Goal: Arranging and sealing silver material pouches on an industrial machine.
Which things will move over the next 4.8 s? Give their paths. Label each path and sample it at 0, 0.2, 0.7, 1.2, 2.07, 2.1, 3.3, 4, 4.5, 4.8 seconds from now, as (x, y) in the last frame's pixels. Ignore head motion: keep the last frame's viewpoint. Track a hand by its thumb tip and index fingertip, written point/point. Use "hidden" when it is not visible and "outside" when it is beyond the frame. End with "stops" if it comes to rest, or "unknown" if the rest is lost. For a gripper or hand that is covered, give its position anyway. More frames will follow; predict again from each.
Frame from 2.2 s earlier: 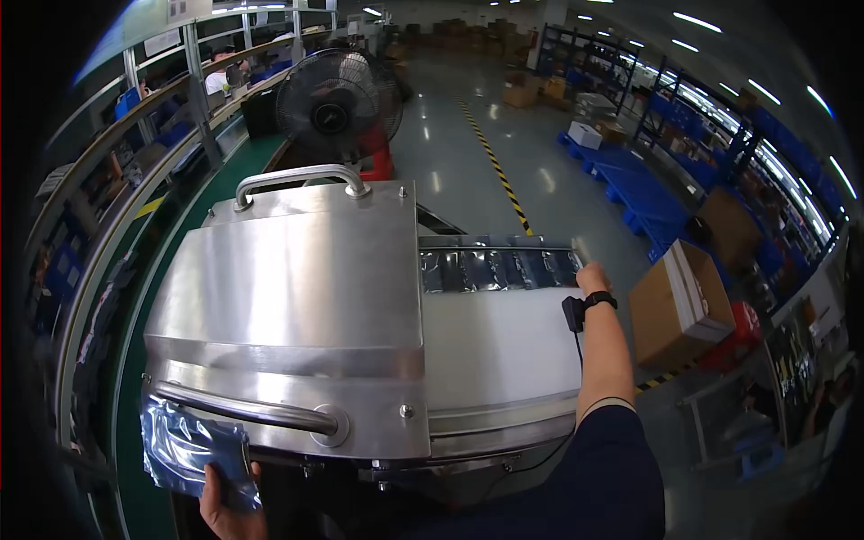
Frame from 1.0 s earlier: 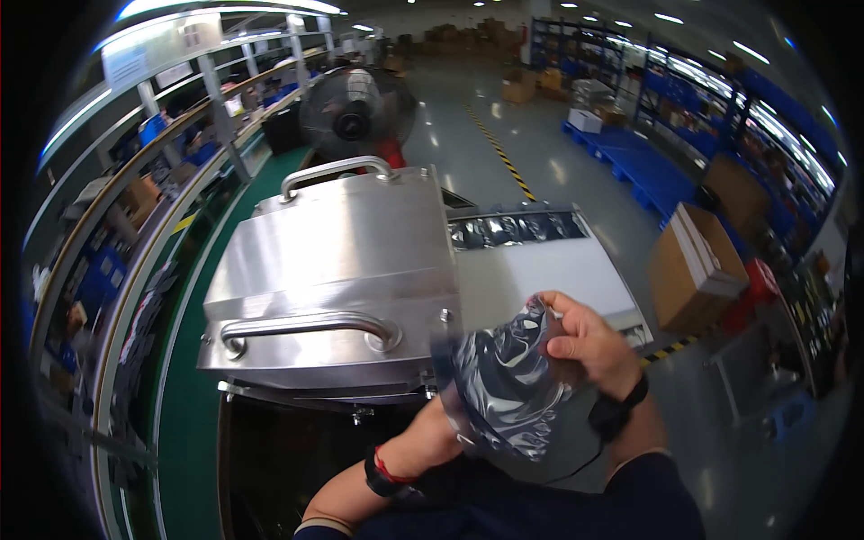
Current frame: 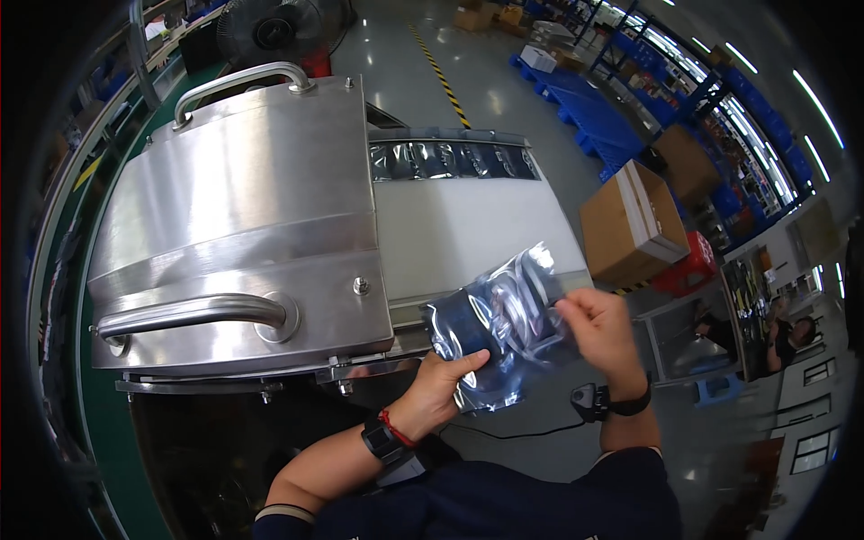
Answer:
stack of unsealed silver pouches: (473, 351) (462, 354) (455, 393) (446, 395) (452, 380) (454, 379) (465, 384) (459, 380) (463, 370) (467, 360)
silver pouch: (527, 300) (562, 276) (423, 250) (412, 269) stops
silver pouch: hidden hidden hidden hidden hidden hidden (501, 258) (459, 264) (452, 262) (452, 262)
left hand: (487, 354)/(489, 335) (476, 362)/(480, 344) (458, 422)/(467, 393) (454, 415)/(461, 389) (457, 394)/(461, 366) (459, 393)/(463, 364) (471, 387)/(475, 367) (468, 385)/(470, 365) (474, 376)/(475, 355) (478, 359)/(481, 343)
right hand: (563, 305)/(564, 312) (585, 271)/(590, 276) (441, 244)/(436, 246) (424, 277)/(420, 261) (423, 283)/(436, 265) (425, 282)/(439, 265) (527, 240)/(534, 252) (475, 255)/(479, 258) (502, 252)/(514, 251) (499, 333)/(498, 335)

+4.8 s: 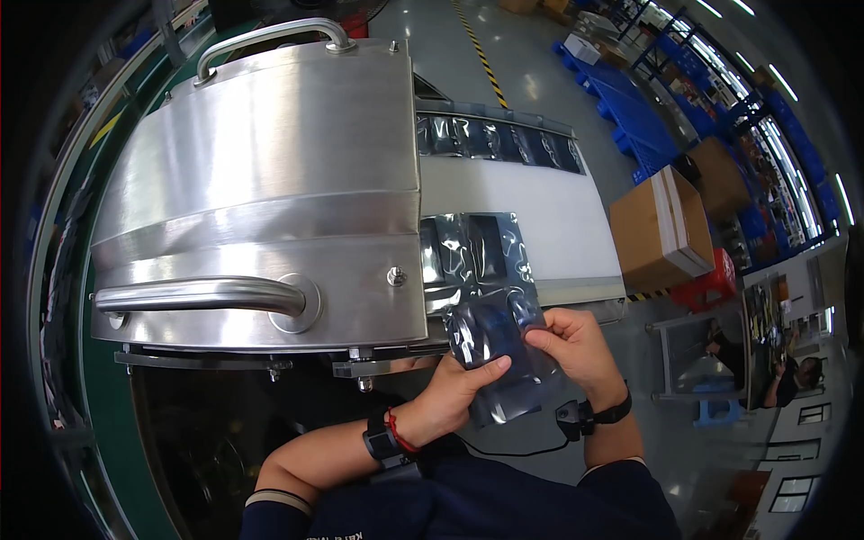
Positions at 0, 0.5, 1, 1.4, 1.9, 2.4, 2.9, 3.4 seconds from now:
silver pouch: (529, 340) (587, 253) (543, 255) stops
silver pouch: hidden hidden hidden hidden (569, 278) (588, 243) (573, 254) (573, 254)
left hand: (506, 360)/(510, 342) (501, 369)/(506, 354) (501, 370)/(508, 355) (501, 358)/(510, 342) (504, 356)/(506, 341) (499, 360)/(507, 343) (502, 360)/(506, 341) (507, 347)/(505, 321)
right hand: (531, 335)/(529, 336) (601, 240)/(604, 245) (555, 245)/(553, 248) (559, 247)/(572, 249) (586, 268)/(583, 273) (600, 231)/(597, 235) (587, 245)/(585, 249) (608, 247)/(618, 244)

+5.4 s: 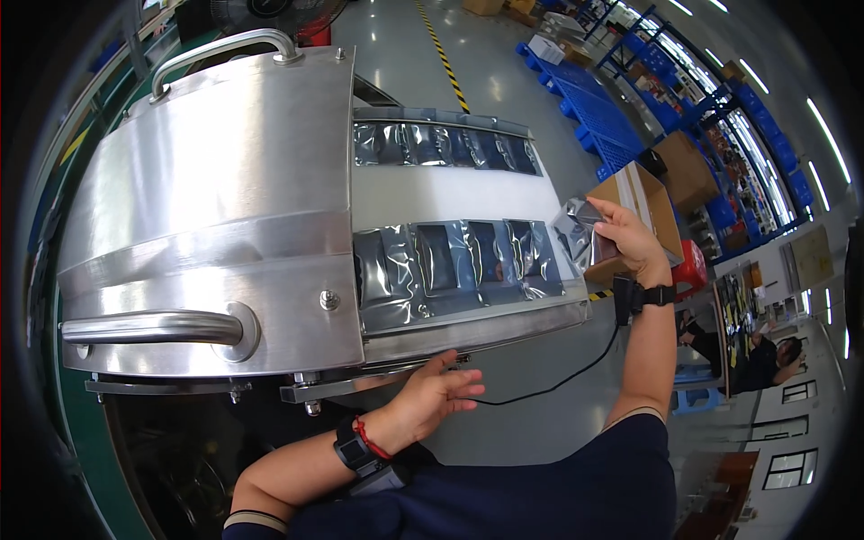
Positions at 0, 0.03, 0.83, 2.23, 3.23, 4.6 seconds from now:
silver pouch: (581, 232) (580, 231) (558, 255) stops
thin metal clamp bar: hidden hidden (463, 323) (477, 306) (469, 297) (468, 294)
left hand: (470, 373)/(456, 357) (470, 373)/(455, 357) (463, 365)/(462, 359) (445, 398)/(449, 389) (457, 409)/(464, 405) (454, 408)/(461, 404)
right hand: (595, 228)/(584, 203) (595, 228)/(585, 203) (557, 302)/(564, 265) (520, 296)/(512, 299) (569, 303)/(564, 292) (551, 305)/(549, 293)

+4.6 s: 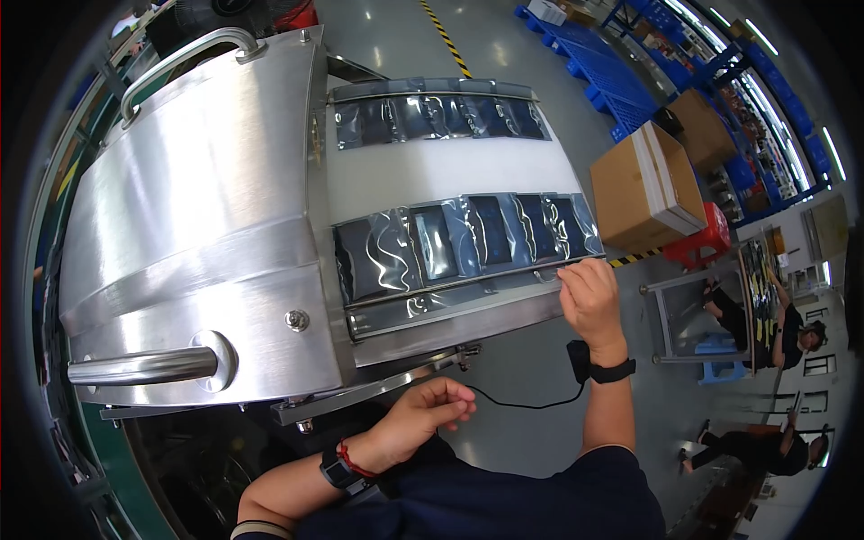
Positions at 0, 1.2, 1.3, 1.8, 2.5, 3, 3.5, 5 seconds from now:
stainless steel machine lid with handles: (200, 223) (200, 223) (200, 223) (180, 213) (259, 121) (450, 131) (465, 153) (454, 162)
left hand: (463, 405)/(472, 399) (315, 496)/(314, 479) (295, 491)/(290, 476) (210, 504)/(203, 496) (154, 402)/(92, 361) (431, 340)/(415, 260) unknown
right hand: (568, 285)/(565, 273) (398, 342)/(384, 293) (399, 341)/(383, 291) (153, 363)/(145, 319) (249, 307)/(260, 238) (544, 269)/(571, 260) (548, 287)/(567, 282) (230, 321)/(232, 298)

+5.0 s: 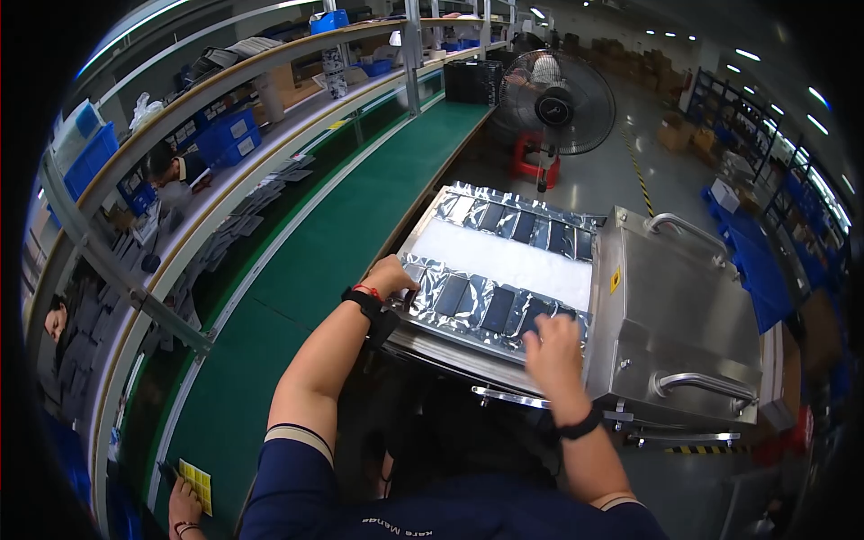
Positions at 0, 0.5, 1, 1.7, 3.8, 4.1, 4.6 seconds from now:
bunch of sealed silver pouches: (483, 308) (489, 308) (503, 311) (512, 317) (287, 392) stops
left hand: (417, 293)/(397, 280) (416, 252)/(413, 252) (456, 286)/(445, 285) (497, 310)/(477, 293) (265, 401)/(270, 393) (262, 399)/(266, 389) (265, 398)/(264, 386)
right hand: (528, 340)/(541, 327) (553, 334)/(584, 308) (570, 321)/(576, 316) (527, 316)/(554, 308) (575, 245)/(585, 242) (579, 242)/(596, 241) (552, 238)/(564, 227)

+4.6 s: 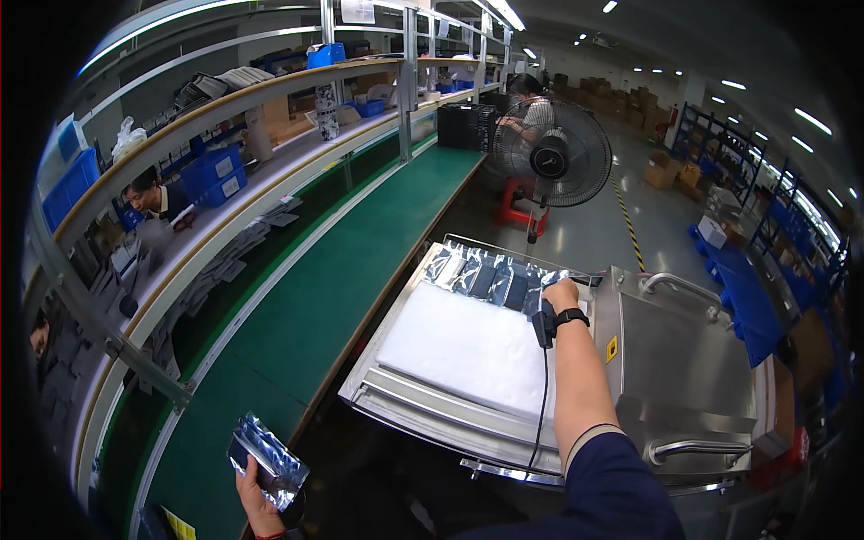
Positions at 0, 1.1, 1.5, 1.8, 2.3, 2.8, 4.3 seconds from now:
bunch of sealed silver pouches: (267, 462) (275, 466) (276, 467) (277, 474) (299, 467) outside hidden
bunch of sealed silver pouches: (497, 281) (472, 270) (469, 254) (451, 265) (392, 279) outside hidden
left hand: (248, 457)/(246, 444) (257, 463)/(252, 450) (257, 465)/(252, 453) (260, 472)/(255, 459) (279, 461)/(281, 441) (263, 506)/(304, 486) (123, 425)/(125, 426)
right hand: (546, 297)/(558, 285) (488, 274)/(510, 271) (469, 249)/(477, 248) (450, 263)/(473, 265) (397, 279)/(387, 259) (331, 532)/(315, 539) (278, 479)/(278, 462)

